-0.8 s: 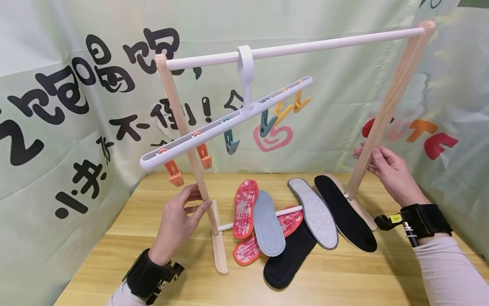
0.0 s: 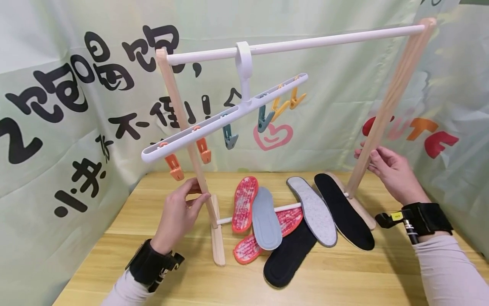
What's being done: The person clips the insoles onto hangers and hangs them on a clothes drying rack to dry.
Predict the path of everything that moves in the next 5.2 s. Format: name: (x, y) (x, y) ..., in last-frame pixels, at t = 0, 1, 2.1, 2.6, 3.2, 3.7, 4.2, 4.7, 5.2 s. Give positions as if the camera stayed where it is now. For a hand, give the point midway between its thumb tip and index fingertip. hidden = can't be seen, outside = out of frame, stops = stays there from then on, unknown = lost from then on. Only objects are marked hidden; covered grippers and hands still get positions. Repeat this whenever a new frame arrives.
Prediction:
wooden drying rack with white bars: (298, 44) (302, 41) (309, 40) stops
left hand: (211, 190) (209, 173) (213, 164) (212, 165) (212, 165) (212, 165) (208, 165) (208, 171) (224, 177)
right hand: (371, 149) (372, 151) (377, 158) (376, 156) (375, 156) (382, 158) (389, 156) (391, 159) (372, 162)

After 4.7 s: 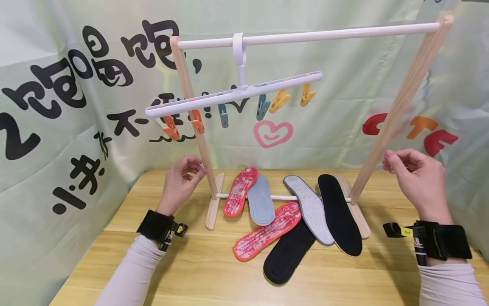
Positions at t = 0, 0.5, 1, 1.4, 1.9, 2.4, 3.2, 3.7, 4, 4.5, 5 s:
left hand: (208, 168) (224, 174) (239, 173) (243, 173) (245, 174) (242, 176) (241, 185) stops
right hand: (391, 157) (372, 160) (332, 163) (306, 169) (287, 175) (272, 181) (258, 189) stops

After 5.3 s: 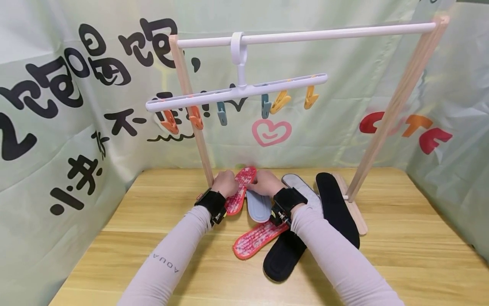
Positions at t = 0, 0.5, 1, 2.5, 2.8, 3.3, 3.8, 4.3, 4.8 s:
left hand: (238, 186) (238, 185) (238, 184) (242, 176) (242, 176) (242, 176) (239, 177) (237, 178) (235, 181)

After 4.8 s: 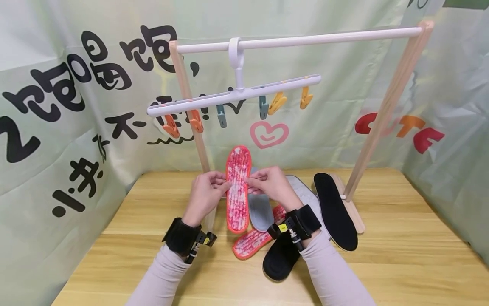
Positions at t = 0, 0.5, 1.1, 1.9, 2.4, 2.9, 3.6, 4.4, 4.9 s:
red patterned insole: (238, 190) (239, 189) (239, 188) (237, 185) (234, 188) (231, 189) (226, 191) (212, 196) (198, 195)
left hand: (234, 182) (235, 184) (234, 185) (232, 182) (228, 177) (226, 177) (221, 180) (207, 183) (190, 183)
right hand: (249, 182) (251, 182) (250, 182) (249, 183) (247, 186) (246, 188) (241, 192) (236, 189) (217, 172)

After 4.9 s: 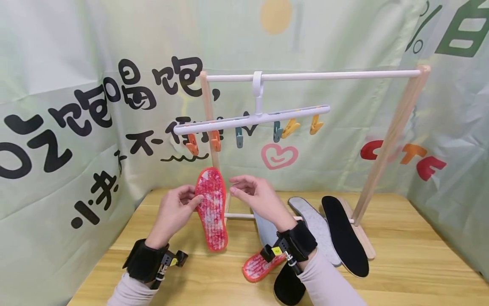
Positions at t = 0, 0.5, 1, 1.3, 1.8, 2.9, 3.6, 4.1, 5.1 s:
white hanger with colored clips: (256, 120) (256, 120) (256, 120) (256, 120) (257, 119) (255, 119) (261, 118) (269, 118) (274, 119)
red patterned insole: (212, 209) (205, 207) (201, 206) (199, 204) (199, 204) (199, 204) (201, 204) (202, 205) (212, 201)
left hand: (206, 197) (199, 195) (195, 193) (192, 191) (193, 191) (193, 191) (195, 192) (196, 192) (206, 190)
right hand: (233, 187) (214, 172) (203, 160) (200, 155) (196, 143) (190, 138) (198, 139) (204, 139) (210, 135)

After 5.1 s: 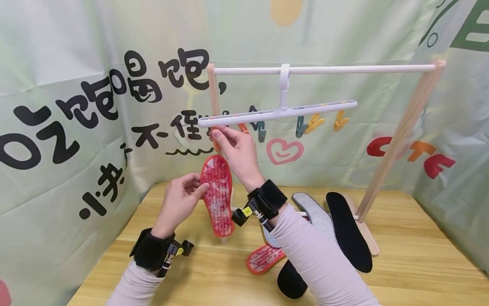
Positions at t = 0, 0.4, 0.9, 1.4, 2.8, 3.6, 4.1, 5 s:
red patterned insole: (218, 196) (221, 194) (222, 191) (222, 188) (222, 186) stops
left hand: (212, 184) (214, 183) (215, 180) (215, 177) (215, 175) (217, 176) stops
right hand: (216, 129) (217, 129) (217, 130) (218, 131) (219, 131) (223, 135) (225, 143) (245, 159)

